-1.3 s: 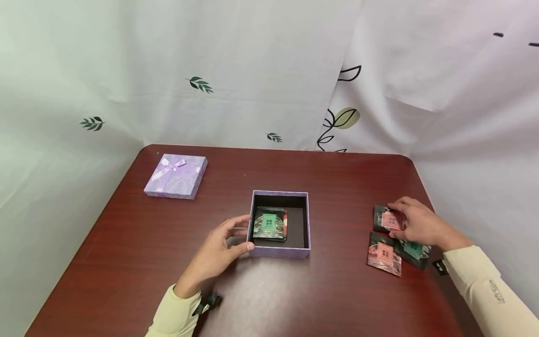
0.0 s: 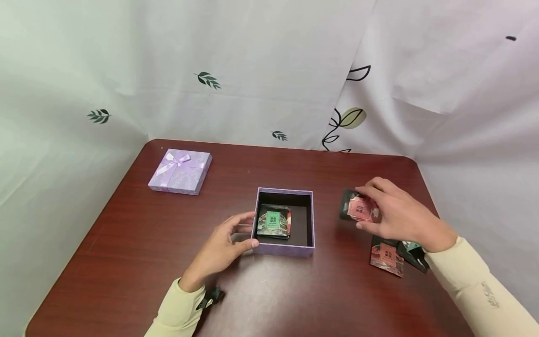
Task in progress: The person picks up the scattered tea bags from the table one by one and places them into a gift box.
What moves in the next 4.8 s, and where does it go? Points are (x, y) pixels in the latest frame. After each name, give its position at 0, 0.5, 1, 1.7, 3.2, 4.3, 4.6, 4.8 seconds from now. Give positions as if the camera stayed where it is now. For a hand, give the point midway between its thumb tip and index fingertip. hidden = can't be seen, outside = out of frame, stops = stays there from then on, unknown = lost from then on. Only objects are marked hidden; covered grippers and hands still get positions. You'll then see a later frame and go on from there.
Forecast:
red floral tea bag with pink label: (359, 207) (318, 202) (286, 208) (271, 217) (275, 222) stops
right hand: (356, 209) (313, 203) (283, 210) (269, 218) (287, 216) (367, 224) (380, 240) (383, 250)

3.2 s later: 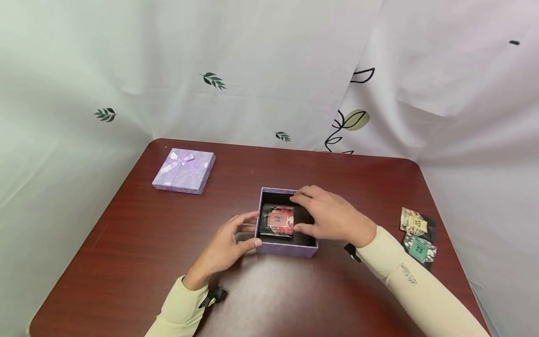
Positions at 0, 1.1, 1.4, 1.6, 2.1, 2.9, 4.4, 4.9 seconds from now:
black tea bag with coral label: (390, 256) (390, 256) (390, 256) (392, 253) (392, 253) (388, 254) (334, 207) (315, 202)
right hand: (290, 216) (370, 224) (383, 241) (385, 251) (385, 257) (381, 255) (326, 205) (307, 200)

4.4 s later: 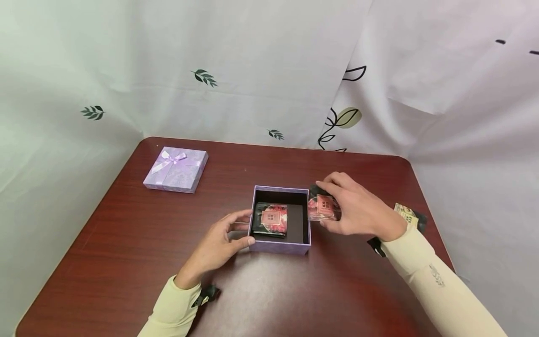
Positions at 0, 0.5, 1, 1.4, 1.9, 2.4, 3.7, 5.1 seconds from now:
black tea bag with coral label: (324, 205) (306, 200) (279, 201) (269, 206) (265, 216) (265, 218) (269, 217) (269, 217)
right hand: (318, 203) (299, 198) (272, 200) (261, 209) (259, 216) (259, 221) (287, 210) (390, 236)

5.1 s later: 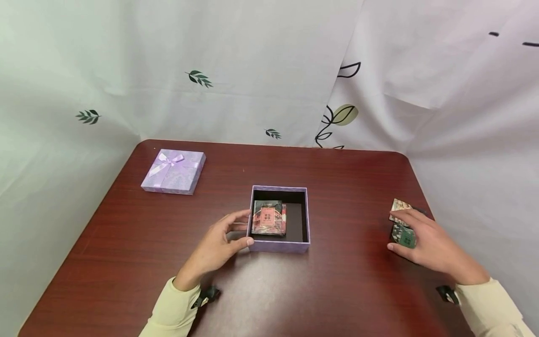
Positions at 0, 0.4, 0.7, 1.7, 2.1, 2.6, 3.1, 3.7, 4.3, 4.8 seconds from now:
green-label tea bag with white flowers: (403, 237) (407, 240) (406, 241) (403, 240) (403, 241) (402, 234) (387, 220) (339, 202) (282, 204) (263, 213)
right hand: (388, 233) (398, 239) (397, 243) (397, 243) (396, 244) (394, 237) (377, 221) (330, 204) (273, 206) (255, 217)

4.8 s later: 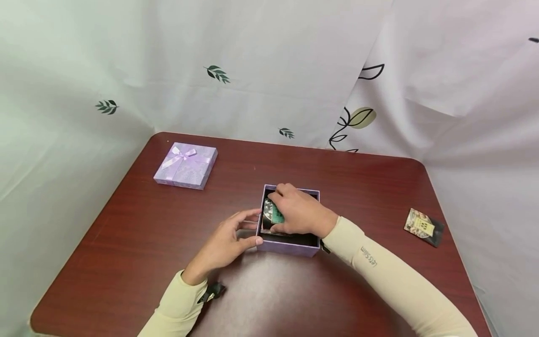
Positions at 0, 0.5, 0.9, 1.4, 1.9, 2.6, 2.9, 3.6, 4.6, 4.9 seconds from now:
right hand: (266, 216) (264, 221) (264, 219) (274, 213) (298, 213) (368, 208) (393, 210) (416, 219) (420, 224) (419, 224)

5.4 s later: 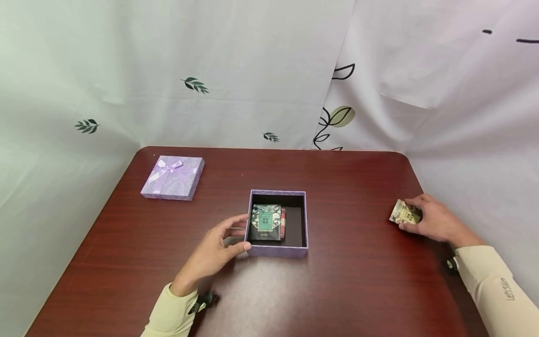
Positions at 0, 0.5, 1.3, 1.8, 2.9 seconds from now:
yellow-label tea bag: (406, 213) (391, 204) (357, 202) (313, 203) (260, 217)
right hand: (402, 215) (387, 206) (351, 203) (307, 203) (257, 220)

